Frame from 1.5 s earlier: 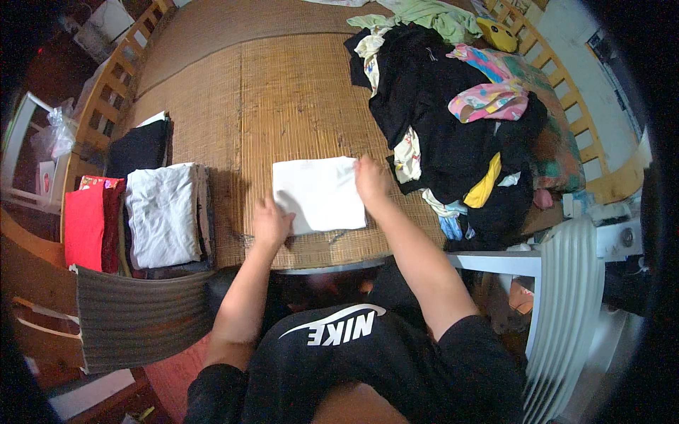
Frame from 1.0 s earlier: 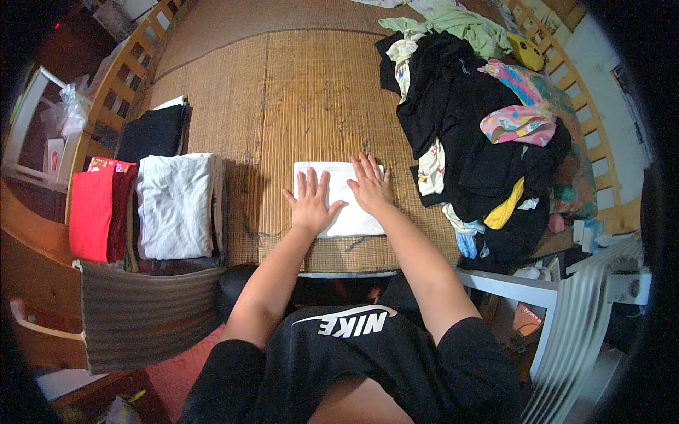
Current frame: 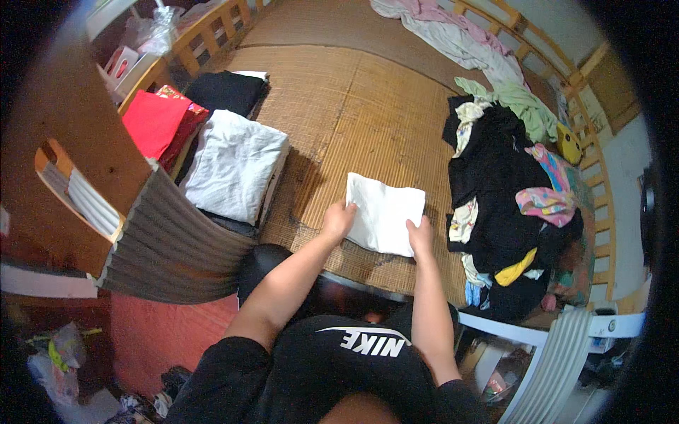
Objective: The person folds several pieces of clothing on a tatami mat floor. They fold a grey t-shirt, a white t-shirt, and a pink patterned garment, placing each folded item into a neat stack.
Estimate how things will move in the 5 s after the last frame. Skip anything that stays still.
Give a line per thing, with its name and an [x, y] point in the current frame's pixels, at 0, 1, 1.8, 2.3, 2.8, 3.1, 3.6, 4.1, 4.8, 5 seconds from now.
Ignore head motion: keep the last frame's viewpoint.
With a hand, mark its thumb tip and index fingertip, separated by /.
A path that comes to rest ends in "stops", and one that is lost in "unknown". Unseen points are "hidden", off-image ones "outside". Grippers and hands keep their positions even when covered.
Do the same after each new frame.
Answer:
folded white t-shirt: [383, 215] [234, 160] stops
pink patterned long-sleeve shirt: [547, 195] [547, 195] [547, 195] [554, 198] [512, 138] [376, 179] [390, 184] [431, 165] [408, 194] [378, 199]
left hand: [353, 206]/[349, 205] [229, 194]/[192, 193] [332, 192]/[319, 175] [388, 225]/[405, 219] [387, 205]/[399, 195] [359, 159]/[386, 172] [403, 199]/[406, 205] [366, 155]/[373, 162] [385, 172]/[392, 168] [373, 156]/[383, 156]
right hand: [408, 221]/[414, 218] [207, 178]/[204, 152] [297, 178]/[297, 164] [540, 198]/[558, 218] [472, 137]/[470, 128] [372, 224]/[367, 216] [422, 183]/[404, 184] [479, 138]/[468, 132] [487, 165]/[474, 173] [427, 193]/[425, 156]

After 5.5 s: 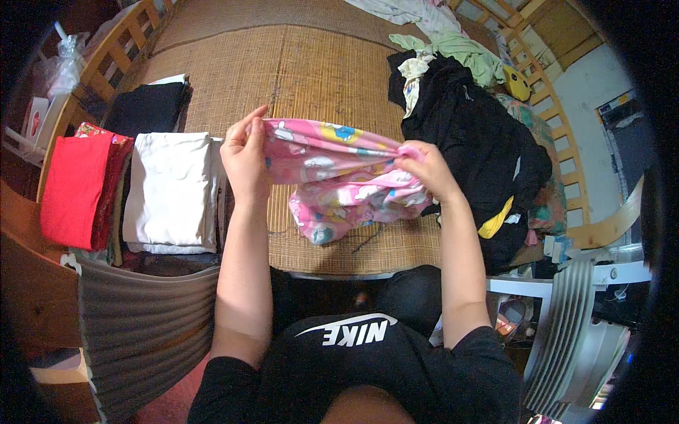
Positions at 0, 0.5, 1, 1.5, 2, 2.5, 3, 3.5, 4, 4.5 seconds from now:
pink patterned long-sleeve shirt: [342, 175] [379, 183] [371, 190] [371, 190] [406, 187] [396, 187] [370, 192] [385, 195] [438, 207] [372, 176]
left hand: [259, 120]/[255, 110] [372, 177]/[371, 162] [347, 156]/[350, 165] [351, 173]/[359, 168] [324, 184]/[318, 172] [319, 198]/[322, 181] [342, 195]/[337, 186] [344, 175]/[338, 178] [264, 152]/[263, 145] [262, 125]/[259, 125]
right hand: [398, 164]/[393, 159] [400, 137]/[393, 138] [396, 171]/[398, 160] [395, 164]/[395, 163] [503, 147]/[501, 137] [490, 139]/[488, 141] [370, 180]/[365, 173] [380, 180]/[381, 176] [471, 181]/[474, 181] [421, 137]/[423, 139]

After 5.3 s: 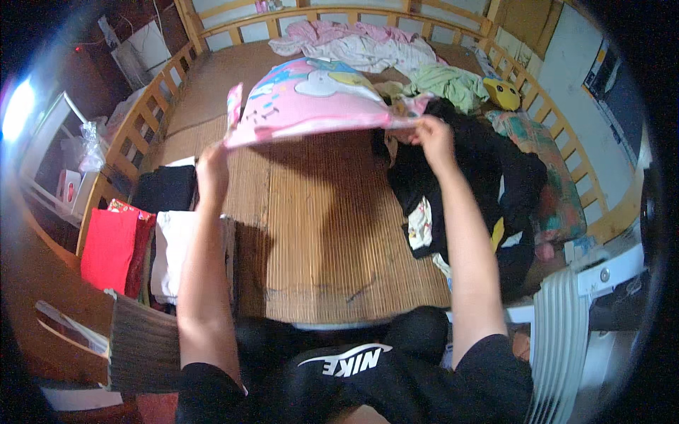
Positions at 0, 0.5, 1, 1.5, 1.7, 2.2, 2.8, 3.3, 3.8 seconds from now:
pink patterned long-sleeve shirt: [316, 104] [324, 199] [325, 207] [317, 206] [314, 204] [312, 192] [295, 205] [315, 204] [318, 205]
left hand: [219, 151]/[224, 149] [255, 270]/[255, 271] [293, 291]/[290, 290] [292, 295]/[292, 293] [265, 251]/[251, 251] [260, 263]/[260, 265] [287, 259]/[283, 258] [269, 239]/[267, 234] [270, 214]/[265, 213]
right hand: [416, 126]/[411, 125] [401, 254]/[402, 253] [398, 271]/[396, 268] [384, 263]/[387, 257] [280, 212]/[287, 210] [236, 189]/[245, 186] [252, 138]/[246, 129] [340, 151]/[338, 144] [346, 153]/[345, 145]

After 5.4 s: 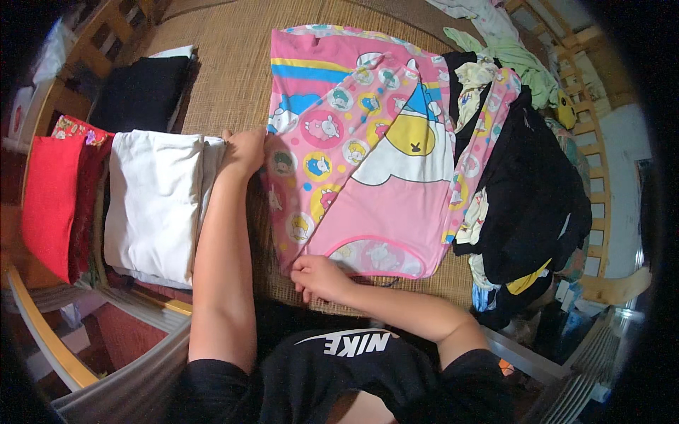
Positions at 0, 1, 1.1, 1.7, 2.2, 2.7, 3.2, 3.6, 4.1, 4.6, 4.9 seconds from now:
pink patterned long-sleeve shirt: [359, 148] [380, 152] [379, 152] [389, 157] [379, 157] [380, 162] [365, 152] [367, 152] [366, 148] [363, 145] [357, 146]
left hand: [268, 144]/[259, 136] [328, 170]/[333, 145] [328, 170]/[333, 145] [396, 97]/[408, 115] [379, 121]/[369, 114] [319, 98]/[328, 100] [308, 102]/[307, 81] [321, 72]/[324, 66] [320, 74]/[319, 71] [324, 62]/[316, 59] [315, 83]/[304, 78]
right hand: [295, 274]/[295, 277] [507, 121]/[505, 122] [509, 120]/[505, 120] [421, 152]/[412, 131] [442, 232]/[440, 232] [464, 216]/[461, 216] [454, 187]/[456, 182] [454, 186]/[456, 183] [453, 179]/[456, 174] [380, 185]/[386, 181] [409, 128]/[412, 130]

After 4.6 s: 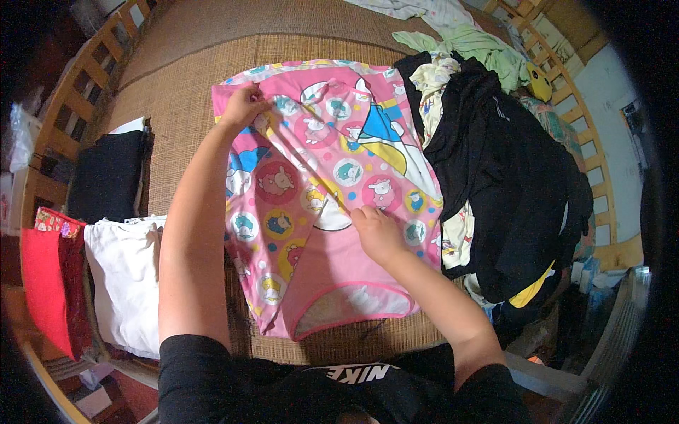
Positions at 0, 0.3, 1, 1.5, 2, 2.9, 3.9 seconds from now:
pink patterned long-sleeve shirt: [327, 185] [322, 186] [320, 190] [323, 188] [319, 192] [322, 195] [322, 201]
left hand: [272, 104]/[265, 102] [268, 128]/[258, 124] [266, 175]/[251, 151] [228, 160]/[223, 162] [211, 101]/[208, 83] [222, 102]/[224, 99] [200, 99]/[193, 92]
right hand: [352, 225]/[359, 219] [373, 156]/[377, 156] [359, 161]/[367, 133] [411, 204]/[417, 186] [384, 90]/[388, 71] [421, 68]/[422, 66] [416, 80]/[420, 72]

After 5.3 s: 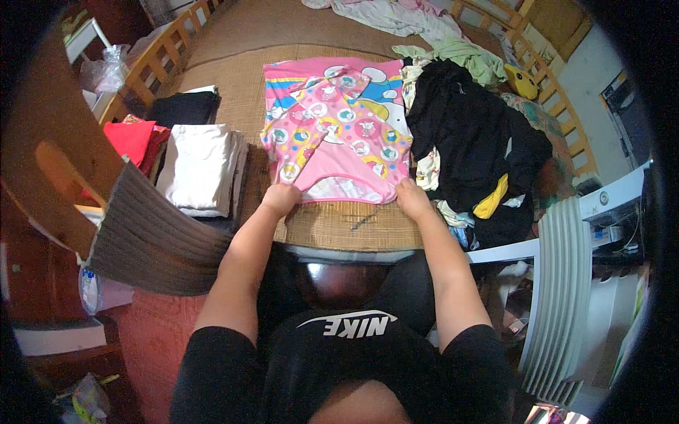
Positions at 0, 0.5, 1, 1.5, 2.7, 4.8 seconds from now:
pink patterned long-sleeve shirt: [335, 129] [331, 141] [336, 116] [336, 114] [337, 150] [330, 149]
left hand: [291, 197]/[290, 197] [281, 201]/[273, 197] [271, 115]/[269, 113] [271, 149]/[266, 136] [296, 97]/[289, 91] [270, 110]/[260, 99]
right hand: [400, 196]/[399, 192] [398, 207]/[403, 207] [401, 129]/[404, 132] [396, 157]/[406, 154] [390, 100]/[396, 93] [383, 123]/[391, 108]

